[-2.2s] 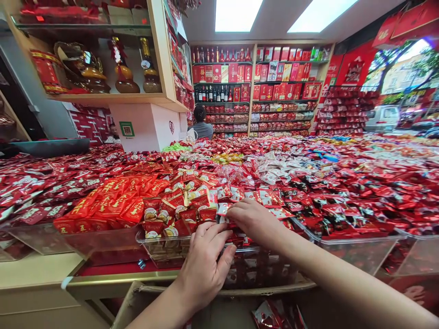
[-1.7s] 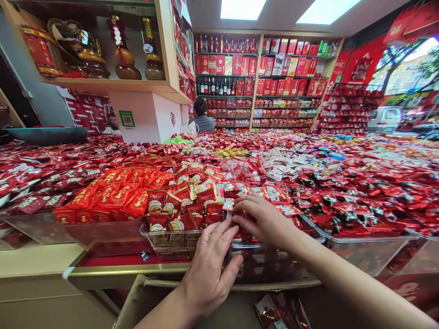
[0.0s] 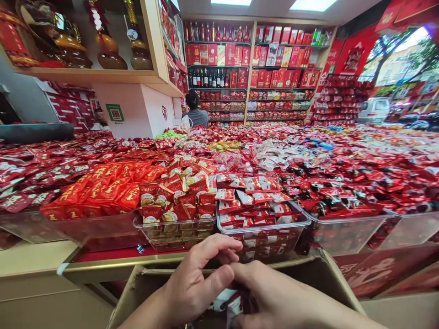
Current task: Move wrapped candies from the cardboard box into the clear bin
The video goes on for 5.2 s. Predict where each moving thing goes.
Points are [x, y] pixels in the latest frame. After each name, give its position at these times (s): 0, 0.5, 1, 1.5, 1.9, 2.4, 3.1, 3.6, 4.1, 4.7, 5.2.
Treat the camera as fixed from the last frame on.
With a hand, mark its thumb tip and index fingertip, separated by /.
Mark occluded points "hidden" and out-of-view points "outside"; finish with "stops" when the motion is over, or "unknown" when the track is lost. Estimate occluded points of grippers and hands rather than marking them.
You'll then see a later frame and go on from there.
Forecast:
red and white wrapped candy: [237, 306] [252, 242] [244, 247] [241, 245] [234, 243] [248, 240] [242, 196] stops
red and white wrapped candy: [221, 300] [219, 263] [221, 268] [225, 275] [219, 266] [229, 277] [223, 271] [227, 278] [226, 276] [226, 277] [215, 249]
left hand: [233, 273]/[243, 249] [235, 247]/[237, 239] [235, 246]/[229, 256] [236, 249]/[226, 258] [239, 251]/[227, 261] [243, 271]/[231, 266] [240, 259]/[233, 255] [241, 265]/[236, 263] [240, 265]/[235, 265] [239, 265]/[234, 263] [210, 235]/[209, 227]
right hand: [237, 326]/[223, 300] [251, 247]/[255, 238] [254, 240]/[251, 239] [256, 255]/[258, 226] [242, 284]/[241, 260] [270, 252]/[260, 254] [255, 203]/[251, 207] [247, 208]/[248, 209] [245, 204]/[249, 201] [253, 184]/[250, 181] [227, 254]/[224, 238]

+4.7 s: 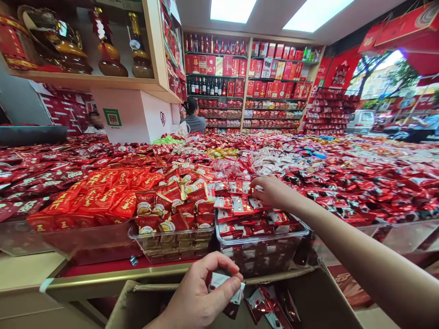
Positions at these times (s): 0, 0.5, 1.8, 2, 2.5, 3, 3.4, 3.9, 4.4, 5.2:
red and white wrapped candy: [227, 291] [217, 261] [236, 265] [238, 261] [275, 187] [265, 185] [260, 205] [257, 202] stops
left hand: [241, 278]/[235, 275] [212, 247]/[211, 237] [232, 262]/[219, 276] [236, 271]/[223, 280] [234, 269]/[232, 281] [233, 267]/[230, 280] [233, 270]/[230, 282] [235, 274]/[231, 284] [238, 276]/[235, 288] [240, 281]/[235, 293]
right hand: [253, 192]/[250, 189] [229, 267]/[225, 249] [243, 279]/[247, 240] [245, 275]/[252, 255] [281, 186]/[281, 184] [269, 180]/[268, 179] [262, 196]/[260, 200] [259, 209]/[258, 199] [271, 198]/[270, 194] [255, 186]/[250, 187]

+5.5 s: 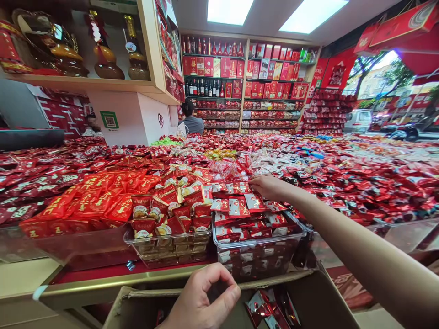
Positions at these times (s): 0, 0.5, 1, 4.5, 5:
left hand: [237, 286]/[232, 300] outside outside unknown
right hand: [251, 186]/[247, 189] [239, 279]/[244, 290] unknown

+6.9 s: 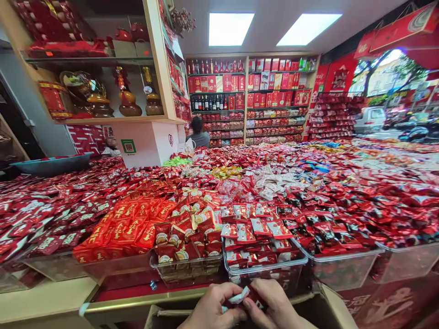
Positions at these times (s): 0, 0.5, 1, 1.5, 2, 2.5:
red and white wrapped candy: [239, 296] [240, 295] [238, 306] [246, 297] [244, 308] [247, 311]

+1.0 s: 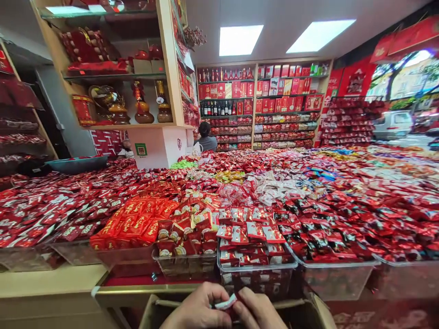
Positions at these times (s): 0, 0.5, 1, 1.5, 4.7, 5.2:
red and white wrapped candy: [226, 302] [234, 295] [231, 304] [235, 307] hidden hidden
left hand: [235, 328]/[228, 315] [232, 302]/[228, 313] [239, 316]/[238, 313] [229, 309]/[240, 299] unknown

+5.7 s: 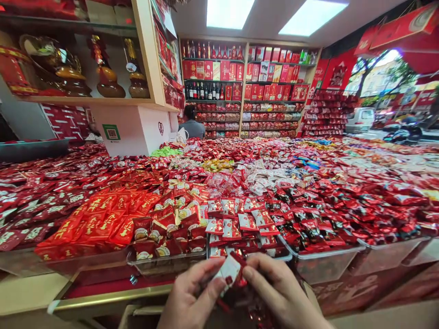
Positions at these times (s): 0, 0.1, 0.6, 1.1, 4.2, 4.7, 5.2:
red and white wrapped candy: [231, 273] [227, 257] [223, 261] [248, 225] hidden hidden hidden
red and white wrapped candy: hidden hidden hidden hidden [225, 272] [228, 267] [231, 262]
red and white wrapped candy: hidden hidden hidden hidden [201, 279] [209, 290] [218, 302]
right hand: [242, 274]/[246, 292] [242, 255]/[242, 269] [232, 281]/[234, 267] [253, 245]/[252, 239] [231, 278]/[234, 285] unknown

